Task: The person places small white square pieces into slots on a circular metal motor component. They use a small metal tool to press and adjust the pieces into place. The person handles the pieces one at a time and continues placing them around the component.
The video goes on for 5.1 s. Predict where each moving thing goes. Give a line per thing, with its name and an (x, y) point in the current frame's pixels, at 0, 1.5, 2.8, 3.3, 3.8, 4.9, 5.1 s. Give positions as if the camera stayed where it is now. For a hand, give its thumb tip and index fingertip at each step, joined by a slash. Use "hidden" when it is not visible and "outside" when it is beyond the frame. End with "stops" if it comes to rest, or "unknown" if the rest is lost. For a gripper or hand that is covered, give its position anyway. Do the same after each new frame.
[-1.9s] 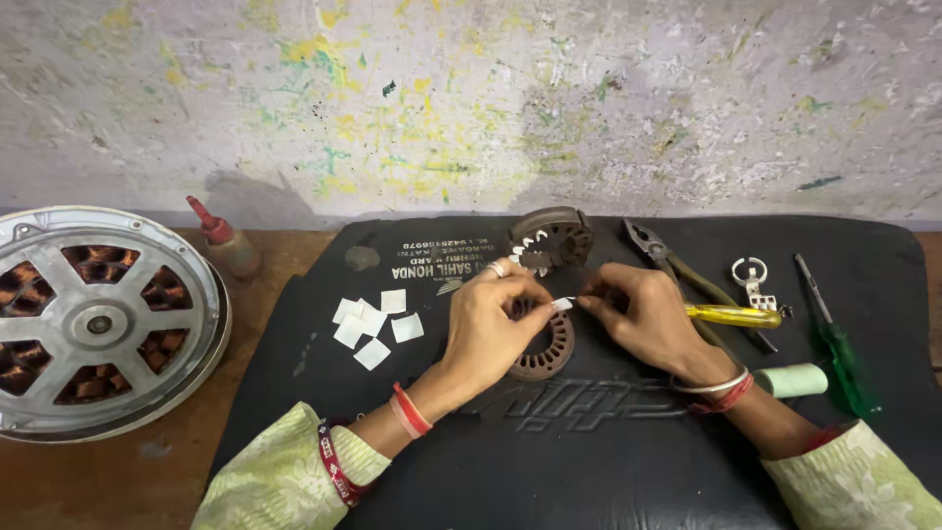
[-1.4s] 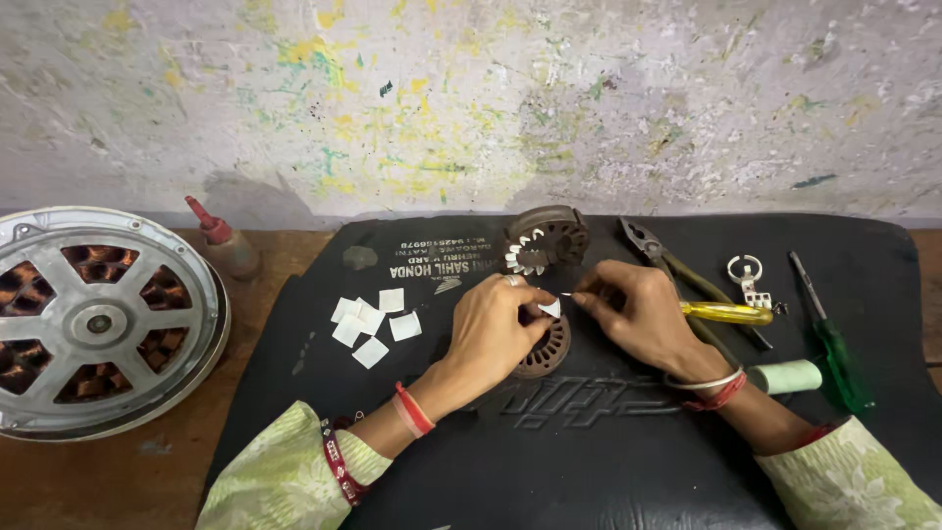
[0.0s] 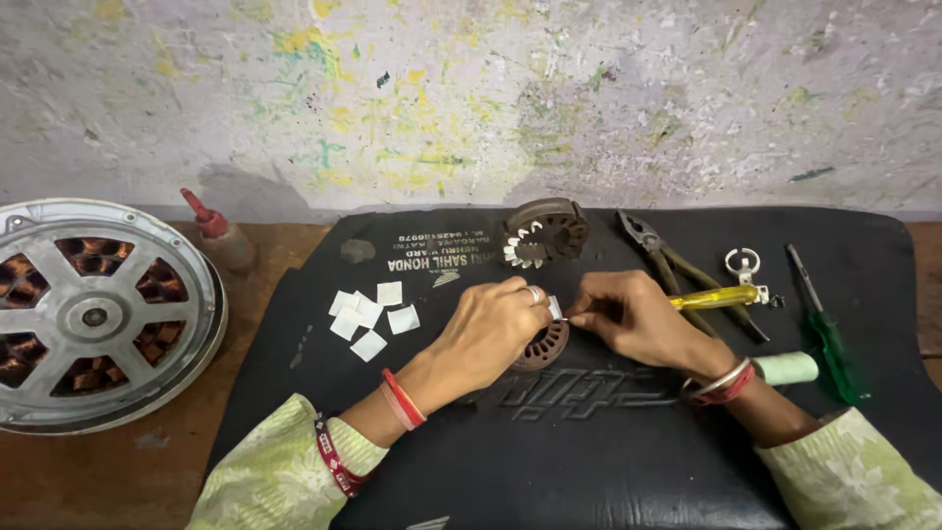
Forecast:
yellow-handled screwdriver: (677, 303) (677, 301) (687, 328) stops
left hand: (530, 330)/(546, 317) (536, 333)/(547, 319) (537, 291)/(534, 282) (534, 301)/(545, 282) (544, 308)/(546, 292) (553, 314)/(550, 286) (551, 310)/(550, 285)
right hand: (577, 320)/(582, 316) (577, 304)/(582, 299) (555, 325)/(556, 281) (560, 307)/(568, 273) (565, 313)/(566, 287) (565, 311)/(569, 297) (566, 312)/(570, 301)

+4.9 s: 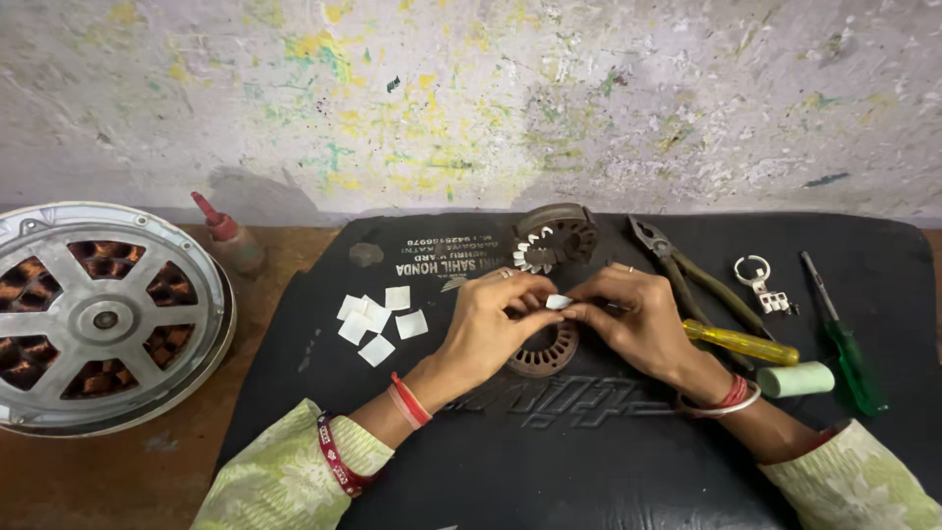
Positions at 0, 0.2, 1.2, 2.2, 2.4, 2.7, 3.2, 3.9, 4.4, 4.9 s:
small white paper square: (558, 302) (556, 302) (559, 306) (560, 301) (557, 299) (558, 297) (568, 279) (567, 266) hidden hidden
left hand: (557, 315)/(555, 287) (555, 312)/(554, 286) (554, 309)/(550, 296) (551, 306)/(548, 293) (548, 303)/(545, 291) (546, 303)/(543, 279) (508, 276)/(499, 225) (530, 284)/(528, 231) (537, 278)/(538, 234) (534, 279)/(536, 233)
right hand: (569, 312)/(573, 299) (570, 314)/(574, 303) (565, 315)/(567, 298) (562, 317)/(559, 291) (565, 317)/(563, 287) (573, 304)/(569, 289) (578, 289)/(580, 277) (580, 270)/(583, 260) (575, 266)/(575, 254) (570, 267)/(573, 259)

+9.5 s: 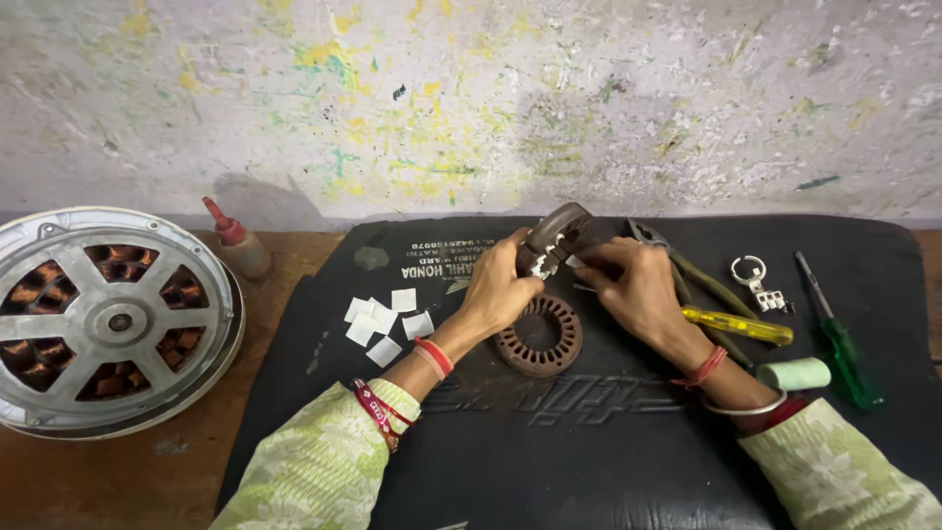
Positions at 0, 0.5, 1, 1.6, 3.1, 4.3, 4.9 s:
right hand: (585, 274)/(583, 255) (570, 271)/(572, 264) (573, 269)/(572, 259) (572, 266)/(576, 257) (573, 273)/(578, 264) (565, 270)/(593, 221) (566, 270)/(596, 225)

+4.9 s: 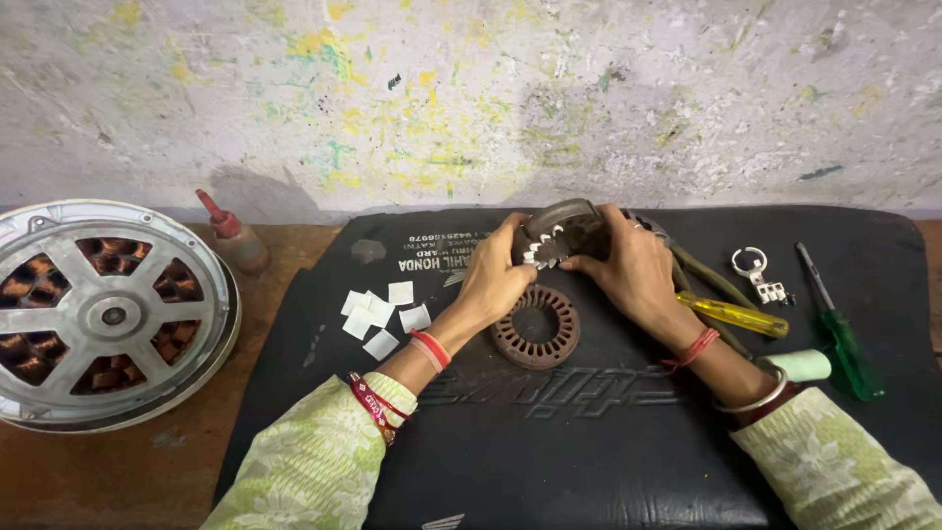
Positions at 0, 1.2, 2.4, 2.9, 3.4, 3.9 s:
small white paper square: (415, 318) (415, 318) (555, 297) (561, 299) (554, 299) (559, 310)
left hand: (530, 268)/(532, 221) (447, 264)/(449, 245) (557, 291)/(560, 279) (564, 305)/(555, 289) (543, 291)/(554, 288) (542, 314)/(552, 304)
right hand: (566, 262)/(596, 217) (593, 261)/(633, 226) (606, 271)/(621, 293) (607, 283)/(612, 298) (609, 277)/(605, 285) (587, 292)/(583, 289)

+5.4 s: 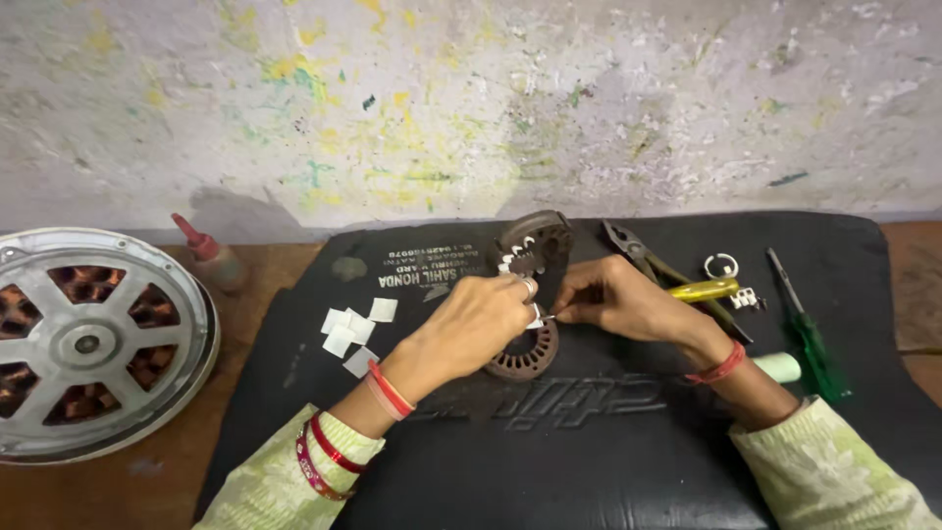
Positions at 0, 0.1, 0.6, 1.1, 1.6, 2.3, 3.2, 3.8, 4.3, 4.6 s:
right hand: (567, 320)/(562, 313) (564, 321)/(558, 311) (563, 305)/(561, 295) (557, 311)/(553, 304) (553, 312)/(549, 303) (560, 330)/(559, 326) (559, 310)/(554, 302) (562, 307)/(555, 298) (558, 310)/(548, 298) (559, 307)/(557, 301)

